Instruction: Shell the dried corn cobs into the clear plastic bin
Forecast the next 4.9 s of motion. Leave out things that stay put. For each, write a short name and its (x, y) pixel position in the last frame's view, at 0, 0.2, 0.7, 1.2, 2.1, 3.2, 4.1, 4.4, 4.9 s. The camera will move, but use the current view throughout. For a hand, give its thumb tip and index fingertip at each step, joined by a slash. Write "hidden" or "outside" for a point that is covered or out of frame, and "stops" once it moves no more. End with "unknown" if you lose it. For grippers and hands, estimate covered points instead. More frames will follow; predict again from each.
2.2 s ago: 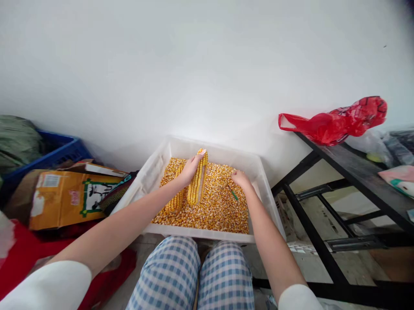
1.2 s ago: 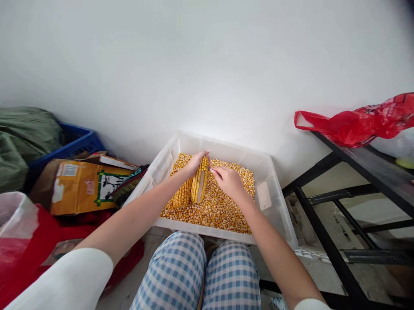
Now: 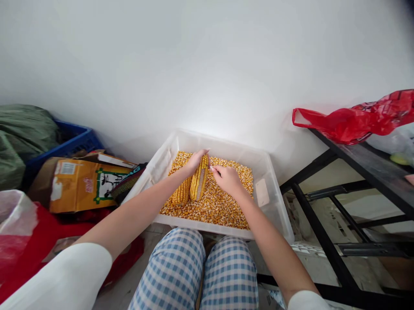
partly shelled corn cob: (199, 177) (199, 177) (200, 177) (200, 181) (203, 183) stops
left hand: (208, 150)/(210, 160) (209, 150)/(210, 161) (209, 150)/(211, 162) (213, 154)/(212, 163) (221, 160)/(218, 170) (221, 158)/(219, 169) (219, 156)/(215, 167) (224, 162)/(222, 173) (224, 161)/(217, 171)
right hand: (214, 169)/(212, 173) (213, 169)/(212, 173) (213, 169)/(212, 174) (215, 172)/(214, 178) (222, 183)/(225, 188) (220, 175)/(223, 180) (220, 175)/(224, 181) (222, 179)/(227, 184) (223, 196)/(225, 199)

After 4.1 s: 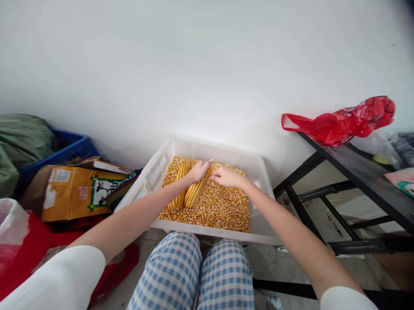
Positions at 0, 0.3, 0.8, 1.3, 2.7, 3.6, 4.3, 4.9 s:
partly shelled corn cob: (196, 187) (198, 189) (198, 189) (203, 188) hidden (181, 179) (195, 174) (208, 170)
whole yellow corn cob: (180, 183) (180, 183) (180, 183) (180, 183) (289, 120) (289, 131) (269, 138) (251, 164)
left hand: (213, 160)/(209, 171) (218, 166)/(216, 177) (218, 165)/(212, 175) (203, 196)/(204, 186) unknown
right hand: (213, 179)/(218, 185) (216, 182)/(221, 187) (218, 200)/(220, 203) (224, 183)/(226, 187) (247, 166)/(257, 154) (274, 153)/(276, 146) (257, 162)/(267, 154) (243, 159)/(258, 146)

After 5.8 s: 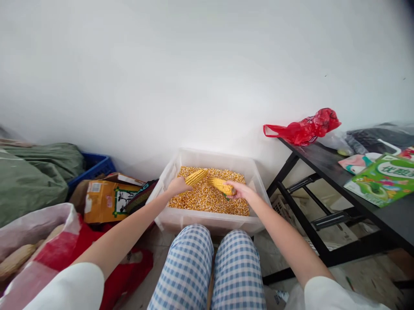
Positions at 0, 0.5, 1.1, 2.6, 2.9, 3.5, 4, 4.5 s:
partly shelled corn cob: (195, 177) (205, 165) (207, 167) (205, 181) (203, 181) stops
whole yellow corn cob: (222, 187) (391, 27) (234, 196) (226, 186) stops
small green-handled pick tool: (226, 196) (226, 196) hidden (220, 172) (218, 175) (216, 175) (214, 173) hidden
left hand: (193, 189)/(185, 184) (201, 176)/(195, 171) (202, 180)/(197, 174) (214, 169)/(214, 172) (207, 161)/(210, 165) (208, 162)/(213, 168) stops
right hand: (224, 183)/(225, 187) (382, 62)/outside (241, 185)/(240, 185) (218, 171)/(216, 174) (216, 173)/(214, 175) (214, 173)/(210, 172) (215, 172)/(212, 171) (215, 177)/(214, 174)

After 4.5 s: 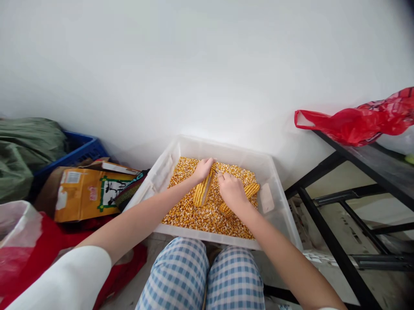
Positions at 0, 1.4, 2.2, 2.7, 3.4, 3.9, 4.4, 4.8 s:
small green-handled pick tool: hidden hidden hidden hidden (233, 173) (230, 166) stops
right hand: (222, 180)/(220, 174) (223, 175)/(221, 177) (224, 175)/(220, 178) (229, 177)/(235, 184) (229, 173)/(223, 175) (218, 173)/(228, 175) stops

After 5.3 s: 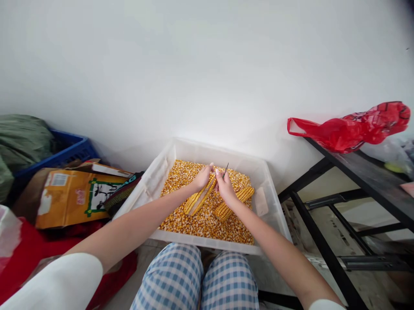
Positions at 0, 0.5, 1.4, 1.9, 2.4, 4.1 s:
left hand: (212, 163)/(215, 173) (209, 163)/(211, 172) (211, 164)/(215, 172) (214, 165)/(218, 172) (216, 167)/(216, 174) (203, 165)/(206, 168)
right hand: (217, 172)/(220, 177) (215, 180)/(218, 178) (219, 172)/(221, 174) (220, 171)/(223, 174) (223, 169)/(222, 176) (209, 176)/(207, 173)

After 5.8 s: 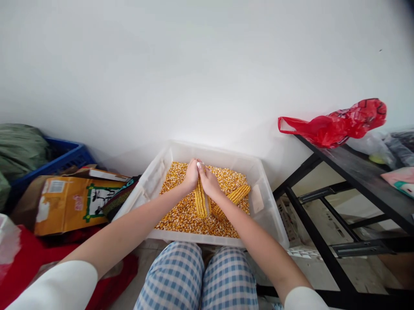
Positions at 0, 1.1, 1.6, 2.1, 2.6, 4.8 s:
partly shelled corn cob: (201, 192) (202, 196) (200, 197) (195, 194) (195, 190) (219, 169)
left hand: (198, 163)/(201, 165) (197, 161)/(200, 164) (198, 162)/(200, 165) (198, 163)/(201, 164) (198, 161)/(202, 162) (217, 186)/(215, 174)
right hand: (201, 167)/(195, 167) (200, 166)/(196, 168) (200, 169)/(195, 169) (204, 167)/(195, 167) (197, 171)/(195, 164) (235, 157)/(232, 157)

